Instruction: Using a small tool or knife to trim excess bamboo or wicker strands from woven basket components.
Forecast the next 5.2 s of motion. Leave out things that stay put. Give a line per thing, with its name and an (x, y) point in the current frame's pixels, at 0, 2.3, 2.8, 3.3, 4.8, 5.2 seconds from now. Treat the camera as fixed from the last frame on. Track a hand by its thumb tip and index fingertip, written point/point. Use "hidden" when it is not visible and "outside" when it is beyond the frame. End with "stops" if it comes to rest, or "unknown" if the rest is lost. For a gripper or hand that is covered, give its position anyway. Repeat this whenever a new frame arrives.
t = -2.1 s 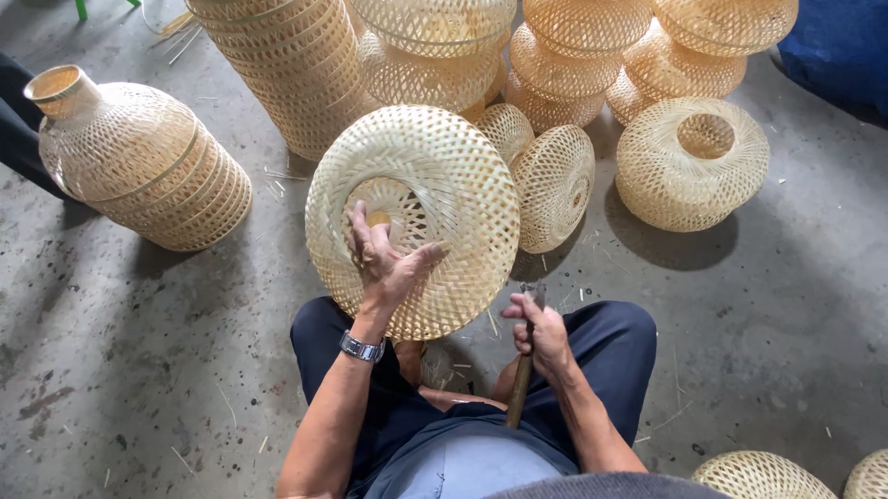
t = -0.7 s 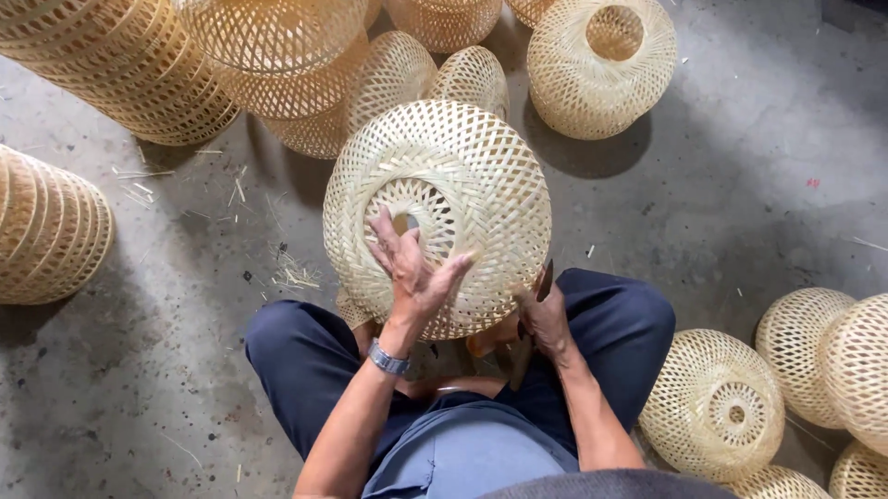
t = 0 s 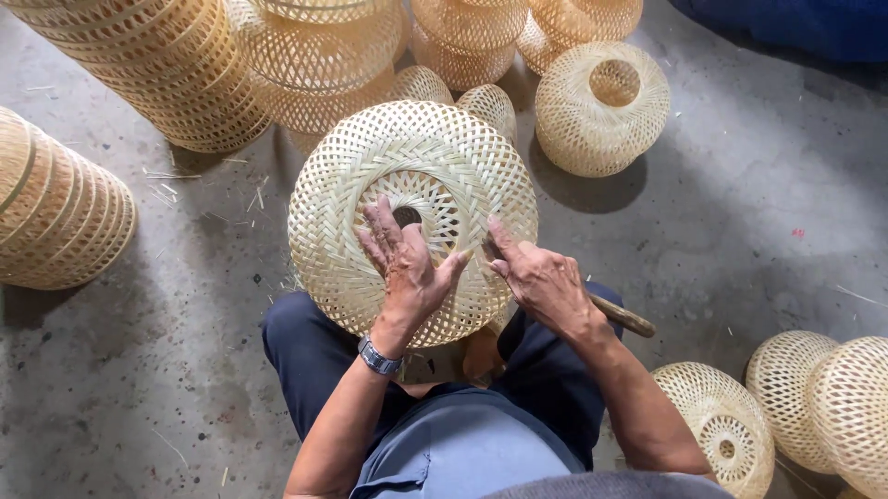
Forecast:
round woven bamboo lampshade: (413, 222) (396, 236) (396, 225) (321, 195) (439, 229) (453, 194)
long dark knife: (590, 301) hidden hidden hidden (528, 297) (554, 280)
left hand: (465, 256)/(421, 231) (368, 240)/(313, 229) (371, 246)/(352, 235) (315, 250)/(299, 235) (429, 238)/(406, 222) (438, 246)/(408, 225)

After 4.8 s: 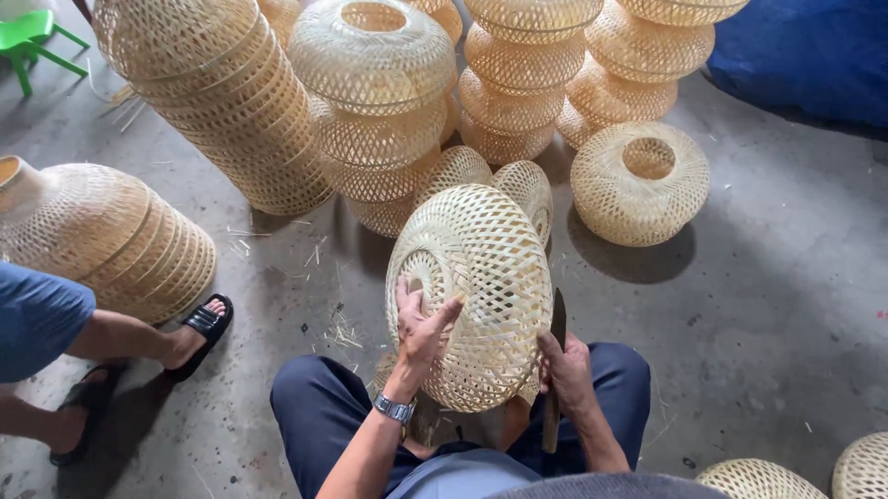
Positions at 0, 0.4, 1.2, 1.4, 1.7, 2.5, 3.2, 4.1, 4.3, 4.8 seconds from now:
round woven bamboo lampshade: (469, 295) (482, 263) (468, 286) (468, 284) (450, 266) (442, 282) (379, 260) (383, 266) (393, 273) (403, 273)
long dark knife: (555, 369) (580, 353) (556, 365) (553, 365) (584, 318) (550, 296) (521, 333) (518, 341) (524, 350) (546, 369)
left hand: (457, 303)/(439, 287) (465, 311)/(440, 290) (461, 289)/(445, 281) (447, 288)/(443, 282) (438, 292)/(419, 277) (433, 311)/(414, 292) (436, 306)/(377, 298) (437, 315)/(376, 305) (441, 317)/(383, 305) (454, 310)/(398, 296)
right hand: (541, 336)/(541, 347) (572, 337)/(562, 333) (539, 329)/(539, 349) (537, 337)/(538, 351) (551, 309)/(559, 288) (510, 316)/(516, 282) (493, 294)/(505, 261) (487, 296)/(491, 259) (493, 294)/(494, 261) (522, 295)/(528, 258)

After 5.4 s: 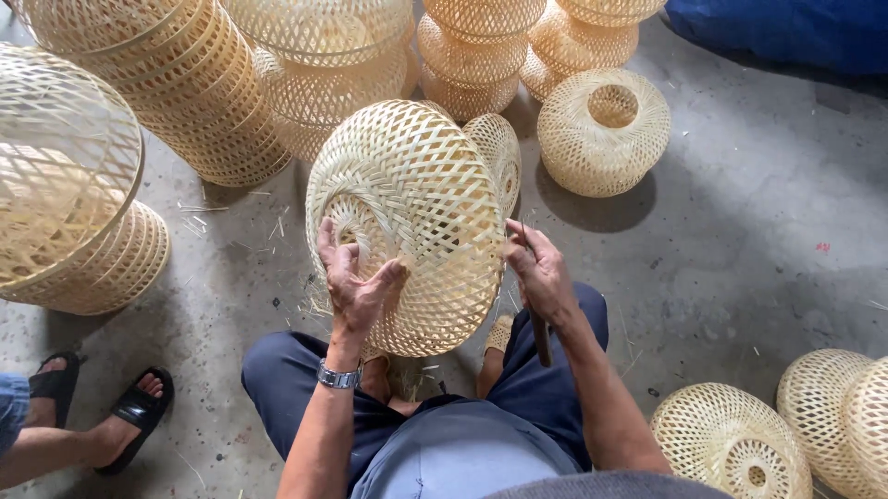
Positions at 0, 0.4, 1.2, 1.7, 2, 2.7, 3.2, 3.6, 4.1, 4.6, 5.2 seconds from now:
round woven bamboo lampshade: (405, 227) (403, 229) (359, 212) (354, 214) (354, 213) (370, 243) (360, 238) (371, 241) (375, 218) (363, 229) (359, 236)
long dark knife: (534, 308) (515, 308) (480, 252) (478, 260) (496, 277) (477, 265) (462, 255) (471, 265) (526, 310) (492, 253) (463, 249)
left hand: (401, 266)/(371, 254) (387, 247)/(361, 237) (401, 259)/(344, 254) (405, 260)/(346, 256) (416, 254)/(351, 251) (391, 261)/(335, 255) (394, 262)/(336, 255) (402, 261)/(344, 256) (378, 258)/(338, 252) (355, 246)/(324, 248) (365, 254)/(320, 254)
right hand: (516, 243)/(508, 225) (477, 281)/(491, 237) (470, 256)/(489, 205) (463, 255)/(465, 209) (474, 243)/(474, 213) (515, 243)/(537, 200) (455, 264)/(467, 209) (461, 256)/(456, 222) (492, 243)/(499, 219) (471, 246)/(467, 220) (436, 258)/(441, 236)

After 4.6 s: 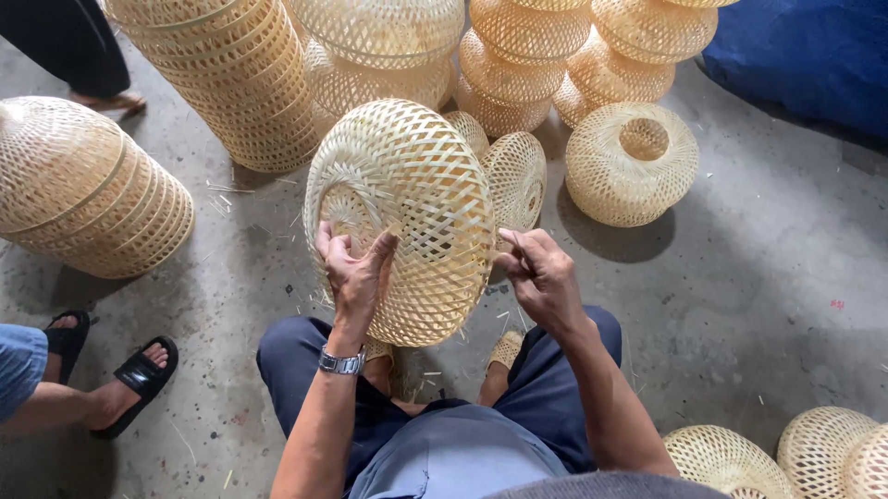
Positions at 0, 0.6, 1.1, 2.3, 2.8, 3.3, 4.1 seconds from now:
round woven bamboo lampshade: (400, 222) (396, 228) (398, 218) (416, 231) (297, 214) (82, 224) (271, 204)
long dark knife: (524, 261) (498, 252) (525, 284) hidden hidden hidden (439, 261)
left hand: (390, 238)/(355, 237) (398, 246)/(352, 242) (384, 254)/(340, 246) (376, 246)/(374, 251) (261, 221)/(214, 238) (99, 261)/(31, 288) (266, 240)/(232, 237)
right hand: (505, 252)/(504, 225) (470, 258)/(478, 238) (494, 257)/(501, 234) unknown

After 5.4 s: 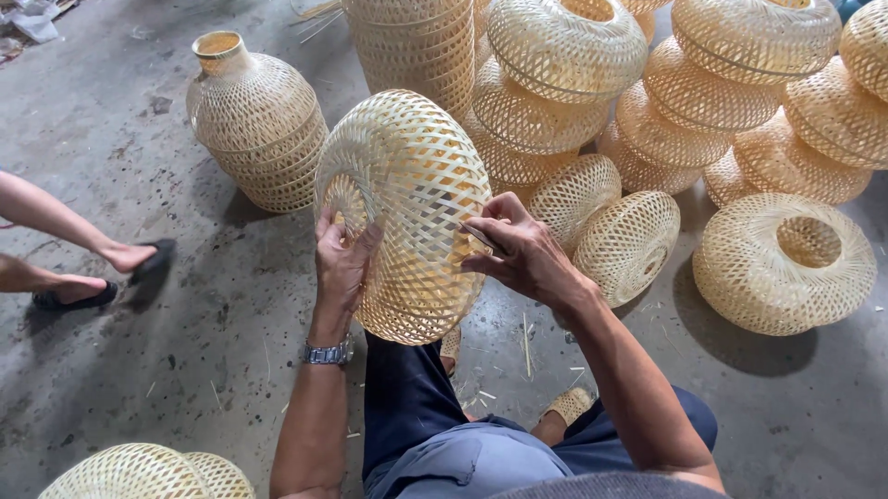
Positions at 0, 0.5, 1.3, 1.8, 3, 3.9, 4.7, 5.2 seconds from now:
round woven bamboo lampshade: (402, 216) (401, 218) (397, 191) (404, 201) (379, 191) (401, 212) (405, 223) (433, 230)
long dark knife: (490, 243) (486, 243) (541, 277) (514, 292) (489, 268) (518, 310) (536, 302) (546, 354)
left hand: (375, 225)/(372, 217) (365, 223)/(370, 219) (357, 237)/(353, 217) (373, 212)/(369, 208) (386, 216)/(348, 219) (437, 271)/(389, 253) (435, 309)/(390, 269) (464, 289)/(402, 258)
right hand: (463, 271)/(462, 224) (457, 267)/(458, 236) (490, 279)/(503, 237) (482, 264)/(492, 228) (486, 281)/(497, 233) (479, 280)/(491, 242) (496, 273)/(518, 223) (527, 322)/(537, 277)

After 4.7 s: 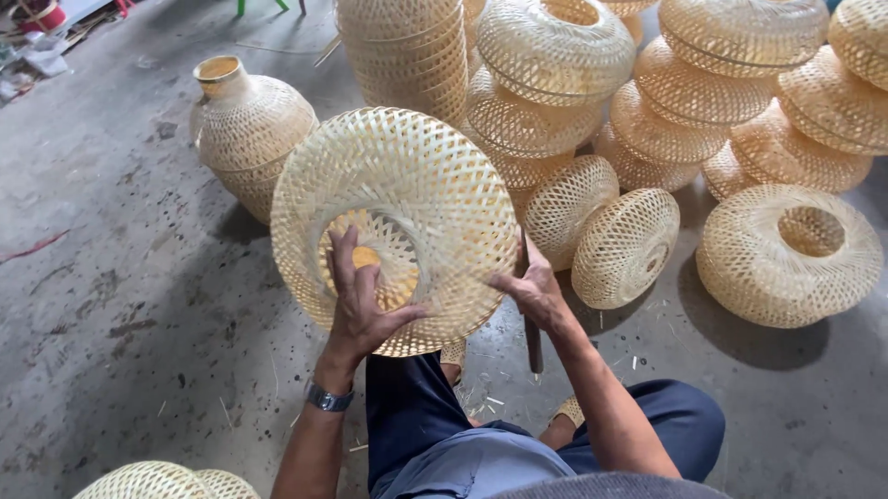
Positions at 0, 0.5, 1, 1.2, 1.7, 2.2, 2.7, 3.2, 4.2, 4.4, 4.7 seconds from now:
round woven bamboo lampshade: (395, 230) (423, 235) (445, 236) (459, 246) (482, 241) (480, 265) (491, 239) (503, 263) (507, 261) (501, 263) (489, 255)
long dark knife: (529, 302) (542, 354) (558, 338) (545, 364) (597, 351) (579, 363) (588, 375) (577, 392) (569, 394) (570, 397) (626, 308)
left hand: (429, 314)/(382, 276) (456, 293)/(395, 265) (477, 321)/(435, 271) (506, 307)/(443, 263) (500, 296)/(451, 249) (503, 278)/(472, 244) (527, 304)/(473, 247) (563, 345)/(492, 268) (552, 337)/(494, 277) (551, 337)/(494, 285) (535, 349)/(491, 296)
right hand: (487, 275)/(508, 226) (520, 322)/(530, 278) (539, 302)/(539, 283) (537, 326)/(536, 314) (594, 304)/(596, 280) (569, 314)/(565, 308) (585, 324)/(584, 305) (593, 339)/(581, 336) (584, 354)/(572, 340) (603, 349)/(580, 353) (632, 311)/(631, 284)

